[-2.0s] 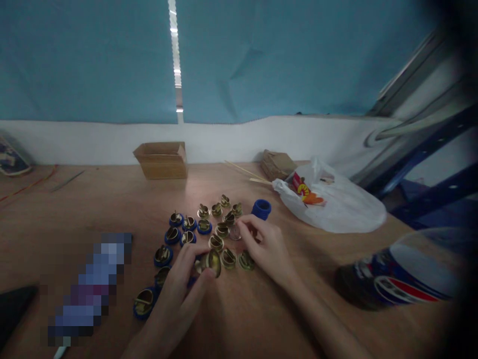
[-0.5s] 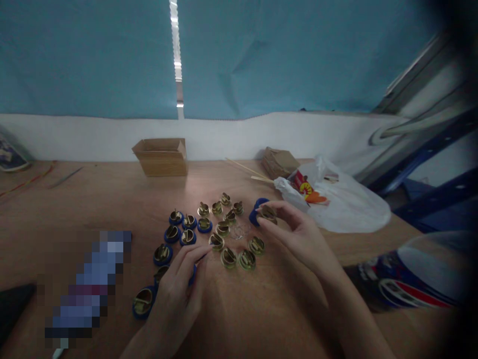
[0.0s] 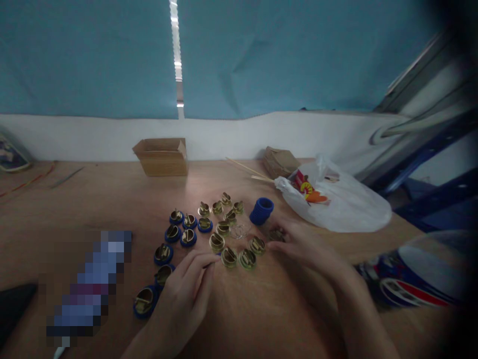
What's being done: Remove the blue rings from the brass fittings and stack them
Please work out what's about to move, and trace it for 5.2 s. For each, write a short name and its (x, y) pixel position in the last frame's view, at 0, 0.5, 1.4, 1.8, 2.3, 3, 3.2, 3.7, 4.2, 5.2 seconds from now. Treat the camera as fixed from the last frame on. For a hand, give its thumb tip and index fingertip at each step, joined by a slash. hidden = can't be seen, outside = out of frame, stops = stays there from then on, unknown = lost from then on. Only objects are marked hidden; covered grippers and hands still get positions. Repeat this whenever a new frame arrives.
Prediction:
brass fitting: (269, 227) (272, 239) stops
blue ring: (203, 259) (211, 249) (215, 252) (277, 198) (267, 201) stops
brass fitting: hidden hidden hidden hidden hidden (185, 271) (188, 266) (196, 251) (209, 251) (206, 256)
blue ring: hidden (184, 271) (184, 271) (184, 271) (184, 271) (184, 271) (191, 274) (197, 252) (210, 246) (205, 248)
left hand: (208, 267)/(221, 261) (203, 262)/(208, 249) (212, 258)/(207, 247) (217, 261)/(218, 265) (221, 270)/(223, 274) (221, 303)/(229, 306) (189, 278)/(200, 263) (186, 251)/(195, 246) (203, 259)/(205, 231) (207, 265)/(203, 250)

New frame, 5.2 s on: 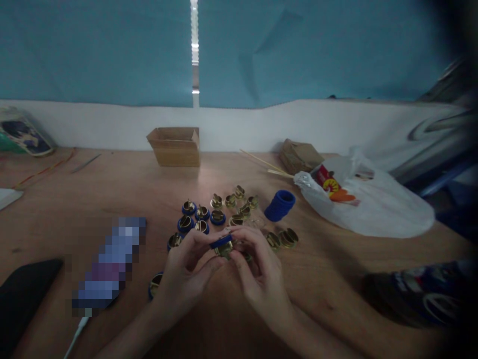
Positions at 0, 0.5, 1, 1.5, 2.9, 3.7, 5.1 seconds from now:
brass fitting: (223, 249) (224, 251) (224, 249) (225, 251) (223, 243) (227, 239) (229, 224)
blue ring: (221, 241) (222, 245) (221, 239) (224, 244) (223, 244) (227, 247) (220, 252)
left hand: (223, 259)/(220, 244) (222, 262)/(222, 247) (226, 263)/(222, 238) (224, 264)/(225, 238) (217, 255)/(219, 246) (220, 254)/(218, 242) (218, 244)/(213, 235)
right hand: (237, 250)/(231, 238) (235, 252)/(230, 241) (232, 248)/(232, 238) (230, 250)/(233, 242) (225, 255)/(230, 244) (228, 254)/(234, 248) (241, 244)/(231, 228)

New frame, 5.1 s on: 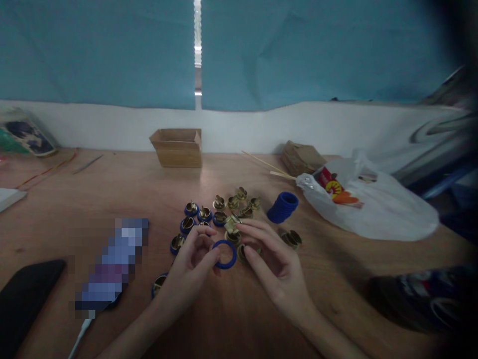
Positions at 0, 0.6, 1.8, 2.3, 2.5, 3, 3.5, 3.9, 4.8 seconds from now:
brass fitting: (233, 226) (216, 247) (220, 252) (219, 250) (221, 251) (224, 254) (226, 258) (225, 252) (223, 250)
blue ring: (224, 254) hidden (231, 247) (231, 246) (231, 244) (230, 239) (230, 238) (225, 236) (222, 235)
thin wire clip: hidden hidden hidden hidden hidden hidden hidden (263, 210) (257, 230)
left hand: (222, 247)/(217, 237) (209, 232)/(226, 237) (229, 257)/(231, 247) (226, 249)/(230, 244) (227, 253)/(230, 244) (231, 260)/(231, 245) (226, 250)/(227, 243) (223, 247)/(222, 242) (221, 246)/(219, 241)
right hand: (246, 247)/(235, 230) (237, 283)/(218, 267) (229, 270)/(228, 269) (233, 260)/(228, 262) (230, 260)/(230, 272) (233, 262)/(243, 277) (235, 255)/(247, 278) (272, 205)/(269, 214) (264, 220)/(260, 229)

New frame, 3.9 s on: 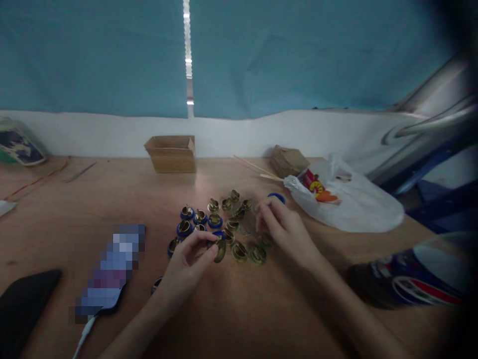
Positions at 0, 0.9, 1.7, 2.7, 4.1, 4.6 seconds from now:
brass fitting: (219, 250) (217, 248) (218, 253) (215, 270) (222, 253) (222, 252)
blue ring: (219, 235) (216, 234) (218, 238) (215, 256) (217, 243) (221, 253)
thin wire clip: (252, 209) (249, 229) (246, 229) hidden hidden hidden
left hand: (217, 245)/(216, 241) (215, 245)/(213, 241) (218, 250)/(217, 246) (220, 270)/(222, 247) (212, 244)/(212, 237) (214, 242)/(204, 235)
right hand: (260, 205)/(258, 213) (254, 220)/(251, 228) (249, 222)/(246, 231) (232, 259)/(247, 279) (229, 253)/(228, 249) (218, 271)/(219, 242)

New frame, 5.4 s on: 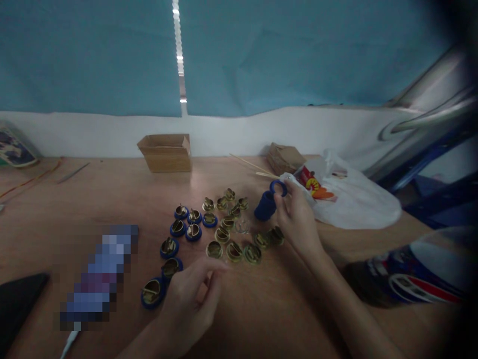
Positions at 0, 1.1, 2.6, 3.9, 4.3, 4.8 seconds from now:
brass fitting: (171, 267) hidden (215, 243) (214, 249) stops
blue ring: (172, 270) hidden (213, 236) (212, 241) (214, 241) (216, 244)
left hand: (216, 273)/(228, 270) (186, 257)/(191, 253) (213, 247)/(211, 237) (221, 259)/(219, 232) (223, 262)/(224, 231) (222, 268)/(222, 232)
right hand: (278, 195)/(279, 180) (243, 220)/(239, 213) (222, 250)/(217, 227) (225, 242)/(218, 236) (228, 242)/(221, 238) (228, 243)/(224, 244)

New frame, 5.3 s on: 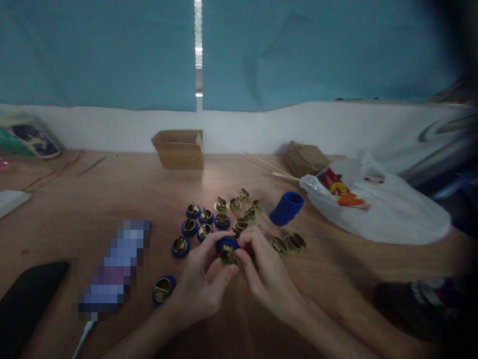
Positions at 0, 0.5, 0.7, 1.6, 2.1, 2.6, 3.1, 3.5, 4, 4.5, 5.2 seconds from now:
brass fitting: (228, 253) (226, 250) (224, 246) (235, 243) (237, 243) (229, 253) (229, 251) (232, 252) (225, 247) (222, 243) (218, 240)
blue ring: (228, 244) (226, 245) (224, 242) (224, 251) (218, 237) hidden hidden hidden hidden hidden hidden
thin wire clip: hidden hidden hidden hidden hidden hidden hidden (242, 243) (254, 231) (260, 217) (257, 228)
left hand: (235, 263)/(237, 236) (234, 262)/(236, 235) (229, 256)/(232, 230) (222, 240)/(214, 241) (223, 241)/(225, 236) (233, 258)/(238, 245) (233, 263)/(234, 239) (234, 262)/(239, 243) (225, 247)/(229, 236) (222, 244)/(225, 232) (219, 240)/(221, 229)
right hand: (242, 247)/(240, 254) (240, 253)/(238, 259) (240, 253)/(235, 253) (238, 247)/(249, 258) (232, 259)/(253, 266) (228, 274)/(245, 280) (237, 264)/(248, 279) (241, 262)/(256, 279) (269, 219)/(263, 241) (267, 215)/(262, 215) (264, 224)/(260, 227)

